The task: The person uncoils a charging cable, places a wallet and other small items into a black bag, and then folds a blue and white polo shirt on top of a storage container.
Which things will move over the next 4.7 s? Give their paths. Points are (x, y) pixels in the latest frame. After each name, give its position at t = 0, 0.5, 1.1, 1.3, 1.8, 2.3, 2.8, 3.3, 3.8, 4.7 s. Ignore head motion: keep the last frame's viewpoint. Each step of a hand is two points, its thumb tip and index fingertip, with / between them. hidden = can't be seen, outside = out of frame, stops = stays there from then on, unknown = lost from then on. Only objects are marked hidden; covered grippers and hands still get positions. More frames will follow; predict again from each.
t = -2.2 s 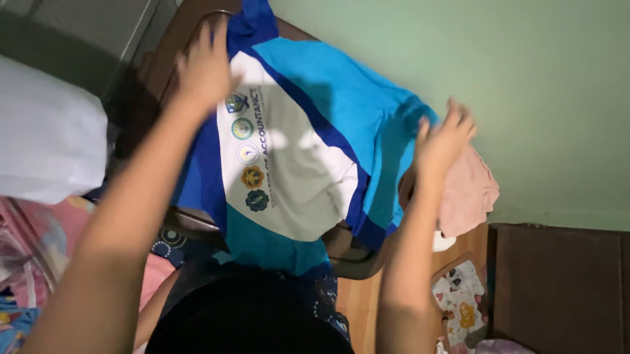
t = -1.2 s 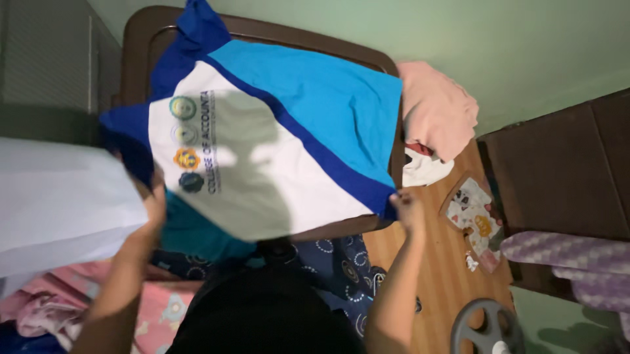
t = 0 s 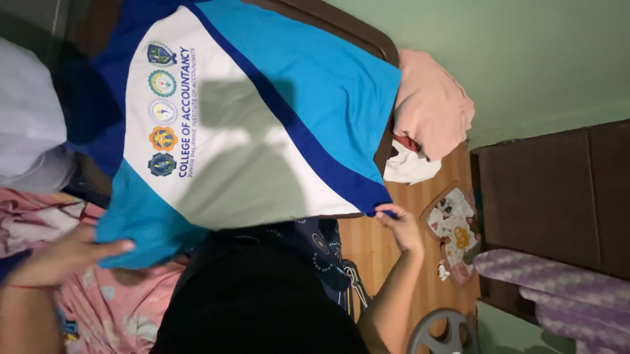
blue and white polo shirt: (251, 120) (250, 88) (245, 87) (244, 88) (245, 113) (244, 138) (245, 128) (251, 134) stops
left hand: (125, 248)/(134, 241) (129, 111)/(100, 95) (88, 82)/(75, 86) (88, 88)/(66, 87) (117, 154)/(87, 139) (164, 133)/(122, 99) (139, 105)/(118, 85) (159, 88)/(117, 66) (123, 149)/(145, 145) (228, 19)/outside
right hand: (378, 215)/(376, 210) (375, 143)/(390, 145) (404, 142)/(397, 143) (429, 143)/(416, 137) (390, 171)/(387, 174) (356, 168)/(357, 156) (352, 154)/(354, 151) (200, 109)/(207, 120) (218, 152)/(202, 147) (332, 46)/(349, 12)

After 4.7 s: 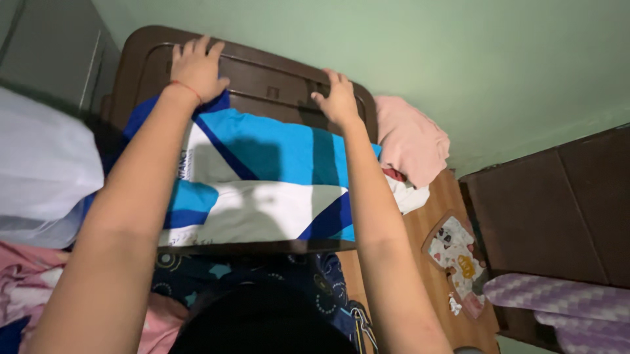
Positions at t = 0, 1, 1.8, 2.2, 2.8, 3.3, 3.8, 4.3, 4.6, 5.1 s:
blue and white polo shirt: (246, 177) (244, 173) (235, 178) (235, 182) (239, 202) (243, 201) (242, 202) (235, 197) (236, 198) (240, 200)
left hand: (225, 83)/(220, 44) (189, 70)/(183, 52) (169, 58)/(154, 36) (156, 63)/(150, 43) (155, 184)/(144, 160) (151, 177)/(138, 155) (123, 143)/(110, 143) (103, 153)/(84, 143) (185, 193)/(176, 165) (215, 209)/(211, 180)
right hand: (314, 96)/(325, 69) (320, 115)/(331, 70) (337, 146)/(339, 134) (346, 158)/(350, 145) (368, 195)/(376, 195) (376, 208)/(380, 210) (365, 192)/(379, 197) (375, 189)/(385, 190) (337, 202)/(349, 189) (358, 213)/(382, 215)

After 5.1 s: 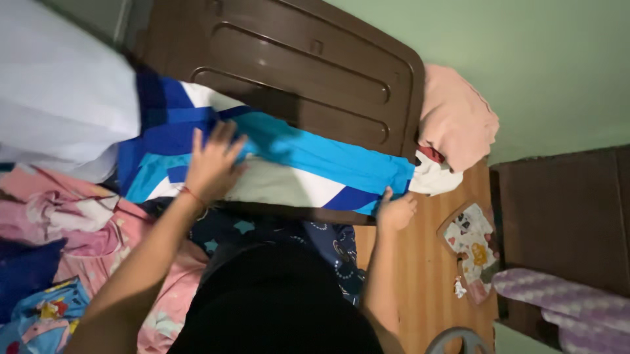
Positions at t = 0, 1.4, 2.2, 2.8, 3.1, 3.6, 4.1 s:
blue and white polo shirt: (268, 159) (245, 156) (241, 150) (243, 156) (255, 157) (299, 150) (267, 166)
left hand: (246, 167)/(244, 136) (299, 167)/(275, 135) (282, 151)/(276, 147) (285, 177)/(270, 154) (271, 162)/(264, 139) (291, 137)/(289, 117) (241, 162)/(238, 149)
right hand: (387, 189)/(411, 194) (355, 161)/(363, 160) (336, 163)/(347, 162) (333, 163)/(347, 163) (341, 158)/(342, 159) (375, 120)/(385, 121) (308, 151)/(313, 149)

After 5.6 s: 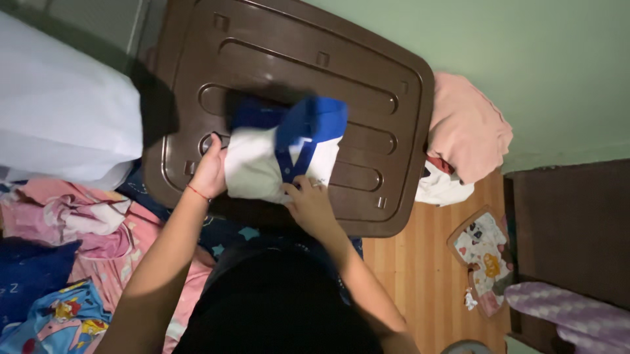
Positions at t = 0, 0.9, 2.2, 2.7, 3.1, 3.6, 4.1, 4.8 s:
blue and white polo shirt: (283, 152) (288, 146) (289, 151) (291, 154) (289, 163) stops
left hand: (215, 133)/(253, 142) (244, 116)/(245, 122) (257, 120)/(250, 121) (244, 160)/(251, 162) (247, 175)/(243, 173) (259, 189)/(251, 183) (286, 190)/(277, 194) (282, 189)/(275, 190)
right hand: (289, 201)/(283, 184) (331, 138)/(331, 143) (332, 151)/(339, 148) (332, 169)/(323, 174) (322, 181)/(317, 180) (317, 192)/(325, 193) (302, 196)/(306, 193) (296, 200)/(308, 191)

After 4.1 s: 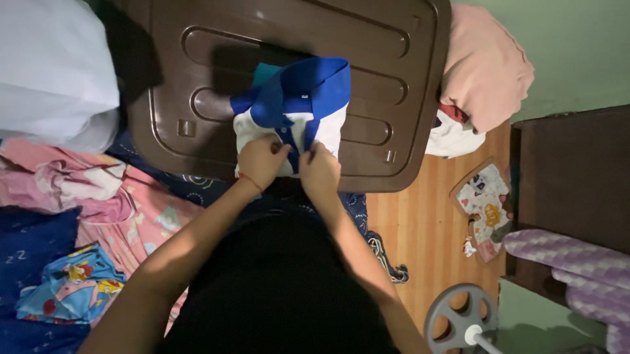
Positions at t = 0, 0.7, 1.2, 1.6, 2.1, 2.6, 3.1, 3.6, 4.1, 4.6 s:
left hand: (291, 145)/(281, 149) (286, 144)/(278, 145) (296, 150)/(284, 146) (295, 148)/(289, 143) (294, 146)/(288, 140) (288, 147)/(288, 143) (287, 141)/(286, 140) (291, 147)/(289, 146) (306, 149)/(298, 149) (301, 143)/(296, 140)
right hand: (307, 150)/(311, 148) (301, 155)/(314, 145) (311, 153)/(311, 155) (303, 148)/(306, 144) (301, 148)/(305, 142) (294, 149)/(296, 147) (288, 152)/(293, 152) (301, 147)/(302, 147) (314, 146)/(310, 148) (313, 145)/(310, 145)

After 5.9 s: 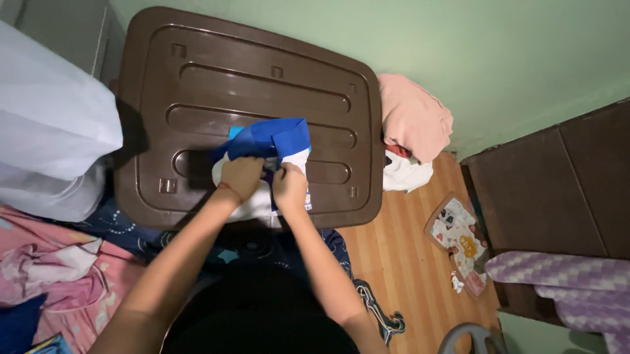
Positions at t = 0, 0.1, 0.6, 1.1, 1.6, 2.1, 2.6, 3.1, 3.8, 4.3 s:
left hand: (261, 173)/(260, 168) (267, 175)/(264, 168) (272, 172)/(268, 163) (273, 172)/(268, 159) (274, 172)/(270, 161) (268, 170)/(264, 161) (267, 168)/(261, 163) (265, 177)/(260, 166) (261, 181)/(259, 179) (265, 177)/(263, 167)
right hand: (281, 168)/(281, 166) (278, 170)/(279, 169) (282, 173)/(283, 171) (282, 172)/(284, 169) (282, 174)/(282, 169) (280, 173)/(275, 169) (268, 181)/(273, 173) (268, 182)/(271, 178) (270, 184)/(271, 182) (269, 177)/(275, 172)

